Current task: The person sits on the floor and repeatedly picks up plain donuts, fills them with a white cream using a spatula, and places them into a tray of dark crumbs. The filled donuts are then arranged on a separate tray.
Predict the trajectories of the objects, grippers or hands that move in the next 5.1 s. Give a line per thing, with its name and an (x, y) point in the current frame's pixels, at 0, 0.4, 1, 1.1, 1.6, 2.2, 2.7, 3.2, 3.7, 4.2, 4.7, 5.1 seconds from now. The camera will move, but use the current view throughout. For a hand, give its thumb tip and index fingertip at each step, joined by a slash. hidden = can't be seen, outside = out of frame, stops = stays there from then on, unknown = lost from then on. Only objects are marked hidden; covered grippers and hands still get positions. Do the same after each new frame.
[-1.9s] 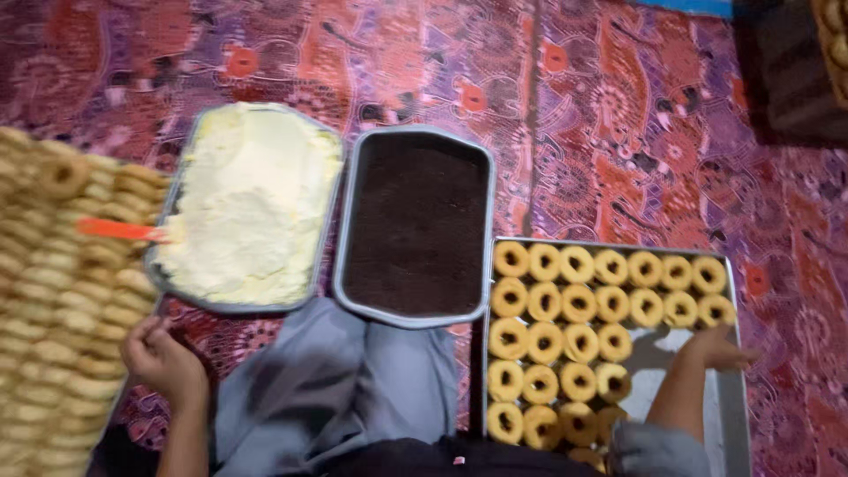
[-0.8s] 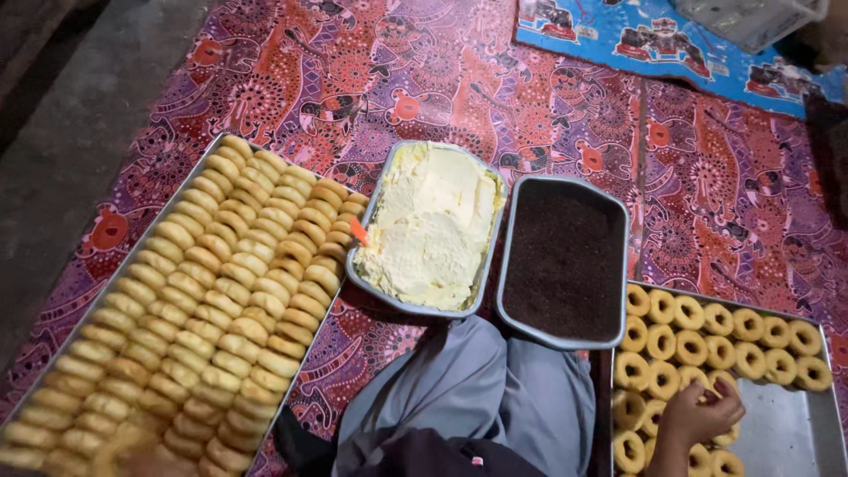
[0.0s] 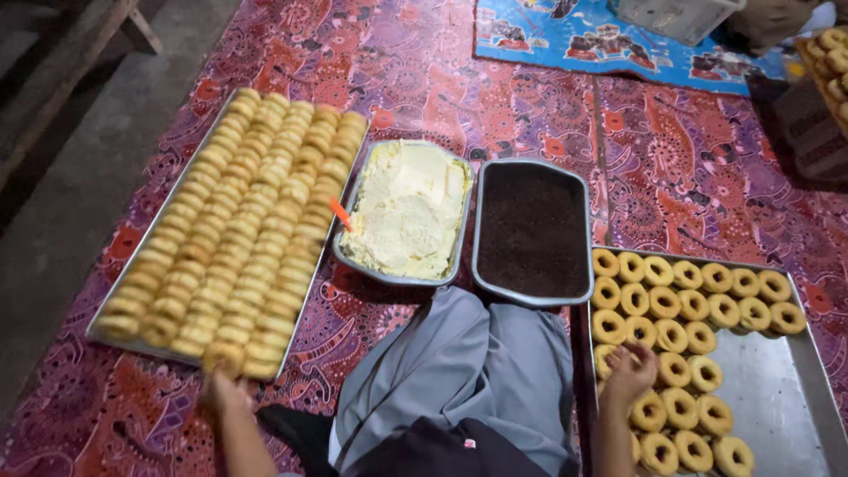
large metal tray of plain donuts: (241, 228) (241, 228) (241, 228) (241, 228) (247, 216) (252, 252) stops
golden ring donut: (223, 358) (385, 366) (459, 350) (461, 349) (483, 346) (505, 353) (481, 325) (519, 305) (408, 318) (383, 243) (360, 272) (371, 273)
golden ring donut: (260, 370) (260, 370) (260, 370) (260, 370) (260, 370) (322, 405) (373, 371) (452, 328) (397, 319) (348, 275) (343, 278) (362, 280)
left hand: (221, 355)/(213, 359) (381, 368)/(367, 354) (393, 347)/(387, 354) (368, 346)/(362, 345) (266, 365)/(256, 346) (322, 407)/(305, 381) (353, 336)/(373, 323) (423, 316)/(451, 301) (381, 318)/(400, 308) (346, 302)/(363, 294) (343, 305)/(359, 289) (346, 299)/(362, 286)
right hand: (624, 345)/(639, 339) (400, 373)/(396, 339) (482, 341)/(473, 326) (478, 341)/(473, 326) (495, 335)/(480, 326) (517, 344)/(503, 327) (486, 320)/(461, 309) (519, 297)/(502, 282) (422, 325)/(421, 300) (385, 270)/(380, 257) (377, 288)/(370, 276) (391, 290)/(385, 278)

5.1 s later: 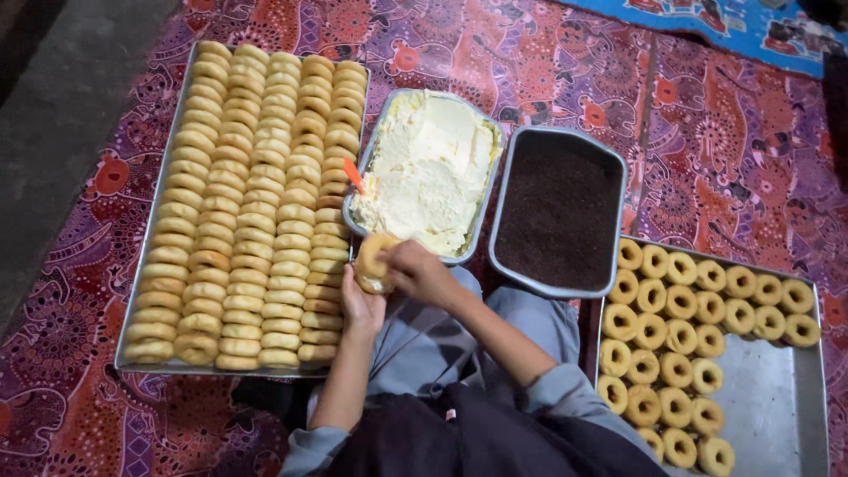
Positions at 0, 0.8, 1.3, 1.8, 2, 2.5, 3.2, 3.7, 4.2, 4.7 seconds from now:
grey tub of dark crumbs: (558, 212) (558, 212) (558, 212) (558, 212) (558, 212) (558, 212) (562, 177) (557, 197) (554, 214) (554, 214)
golden ring donut: (378, 253) (575, 243) (601, 221) (669, 282) (765, 345) (736, 334) (743, 344) stops
golden ring donut: (372, 278) (527, 247) (534, 241) (641, 300) hidden hidden hidden hidden hidden hidden
golden ring donut: hidden hidden hidden hidden hidden hidden (317, 344) (317, 344) (310, 355) (398, 320)
golden ring donut: hidden hidden hidden hidden hidden hidden (319, 328) (319, 328) (313, 341) (423, 311)
left hand: (345, 267)/(363, 254) (527, 255)/(519, 252) (521, 237)/(536, 235) (555, 251)/(552, 217) (503, 254)/(505, 232) (439, 297)/(438, 282) (444, 300)/(444, 288) (393, 314)/(396, 307) (344, 342)/(302, 331) (400, 326)/(383, 310)
right hand: (397, 268)/(391, 256) (557, 259)/(559, 250) (579, 251)/(587, 236) (665, 299)/(658, 296) (756, 349)/(766, 354) (731, 329)/(746, 338) (542, 238)/(529, 238) (533, 259)/(526, 259) (522, 310)/(520, 301) (436, 313)/(425, 299)

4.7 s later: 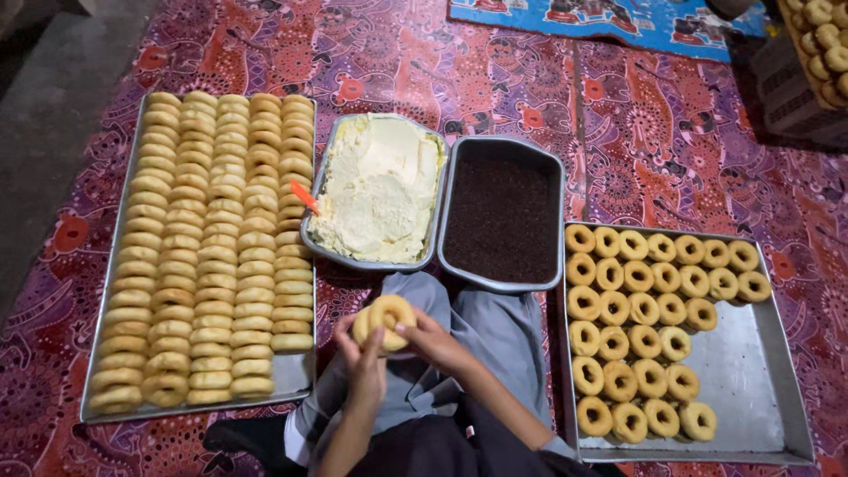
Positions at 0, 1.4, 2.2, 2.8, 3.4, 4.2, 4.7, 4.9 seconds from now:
golden ring donut: (370, 330) (350, 294) (361, 278) (474, 229) (489, 245) hidden hidden hidden
golden ring donut: (392, 318) (354, 270) (379, 242) (516, 237) (511, 219) (704, 346) (708, 354) (708, 354)
golden ring donut: (292, 343) (292, 343) (292, 343) (292, 343) (292, 343) (286, 337) (367, 311) (422, 317)
golden ring donut: (292, 327) (292, 327) (292, 327) (292, 327) (292, 327) (283, 324) (375, 303) (444, 296)
left hand: (373, 336)/(357, 323) (330, 279)/(352, 267) (335, 282)/(351, 268) (470, 236)/(465, 232) (476, 239)/(486, 233) (303, 321)/(260, 326) (362, 307)/(338, 312) (395, 304)/(397, 302)
right hand: (406, 319)/(397, 307) (378, 281)/(363, 270) (387, 258)/(381, 241) (511, 249)/(513, 243) (520, 240)/(538, 220) (703, 341)/(701, 346) (525, 303)/(524, 290) (435, 296)/(435, 281)

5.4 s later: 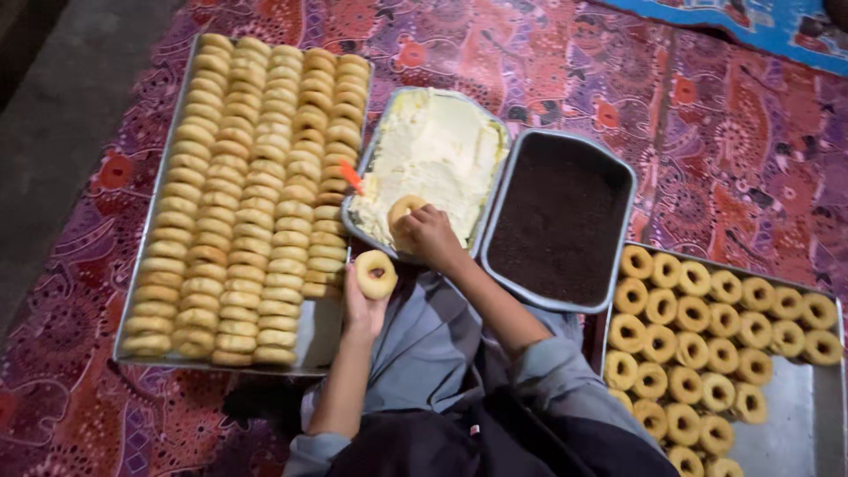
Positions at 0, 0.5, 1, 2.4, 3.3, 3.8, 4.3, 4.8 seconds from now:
golden ring donut: (375, 274) (366, 277) (403, 260) (733, 376) hidden hidden hidden hidden
golden ring donut: (408, 216) (369, 261) (443, 239) (754, 383) (752, 427) stops
golden ring donut: (321, 290) (321, 290) (321, 290) (321, 290) (420, 285) (402, 271) (394, 250) (471, 250)
golden ring donut: (323, 277) (323, 277) (323, 277) (323, 277) (437, 277) (429, 229) (446, 200) (502, 227)
left hand: (348, 268)/(368, 259) (344, 269)/(365, 251) (383, 258)/(401, 243) (479, 251)/(476, 232) (420, 293)/(392, 281) (380, 254)/(394, 252) (371, 246)/(391, 232) (453, 237)/(471, 230)
right hand: (401, 249)/(399, 235) (387, 265)/(382, 251) (442, 270)/(433, 253) (760, 385)/(761, 383) (502, 291)/(500, 274) (433, 252)/(427, 236) (435, 223)/(432, 210) (502, 246)/(507, 229)

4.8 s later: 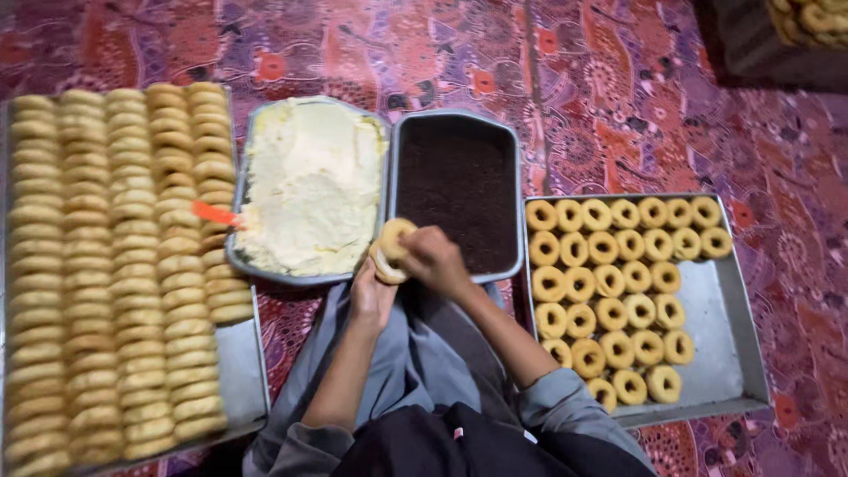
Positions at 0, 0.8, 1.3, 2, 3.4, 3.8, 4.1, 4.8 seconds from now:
golden ring donut: (386, 265) (466, 232) (691, 371) hidden hidden hidden hidden hidden
golden ring donut: (399, 240) (474, 217) (707, 361) (692, 381) stops
golden ring donut: hidden hidden hidden hidden (309, 280) (354, 275) (388, 251) (441, 210)
golden ring donut: hidden hidden hidden hidden (317, 240) (356, 256) (435, 229) (496, 212)
left hand: (364, 257)/(382, 244) (454, 224)/(465, 214) (377, 262)/(370, 247) (231, 287)/(204, 306) (284, 287)/(303, 268) (331, 264)/(351, 247) (368, 249)/(387, 238) (433, 212)/(438, 206)
right hand: (409, 256)/(408, 239) (496, 222)/(511, 203) (709, 354)/(712, 354) (698, 325)/(731, 317) (331, 262)/(319, 249) (373, 270)/(365, 254) (424, 260)/(419, 245) (491, 220)/(486, 208)

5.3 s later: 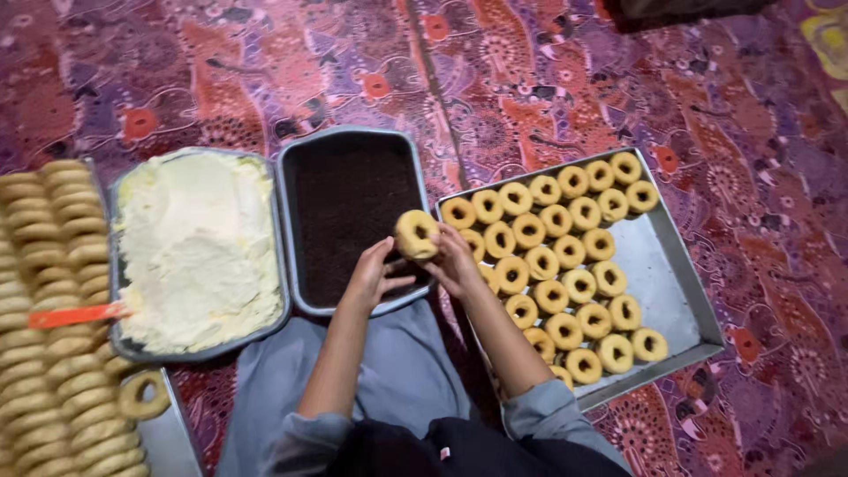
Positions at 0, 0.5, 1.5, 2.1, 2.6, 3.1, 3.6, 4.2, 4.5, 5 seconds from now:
golden ring donut: (417, 231) (657, 251) (623, 250) stops
golden ring donut: hidden hidden (238, 397) (223, 367) (230, 357) (218, 341) (292, 297) (366, 254) (400, 248) (654, 280)
golden ring donut: hidden hidden (258, 364) (249, 287) (220, 345) (242, 339) (340, 266) (375, 238) (409, 233) (664, 266)
left hand: (387, 241)/(392, 235) (232, 345)/(215, 338) (243, 392)/(218, 402) (189, 376)/(214, 350) (207, 354)/(225, 329) (212, 353)/(223, 325) (274, 298)/(288, 282) (352, 253)/(365, 244) (378, 246)/(381, 236) (245, 350)/(238, 339)
right hand: (442, 237)/(441, 224) (666, 239)/(667, 242) (271, 347)/(265, 339) (237, 326)/(222, 318) (233, 353)/(217, 342) (246, 359)/(225, 352) (338, 286)/(337, 276) (387, 257)/(387, 240) (427, 241)/(423, 229) (671, 260)/(666, 259)

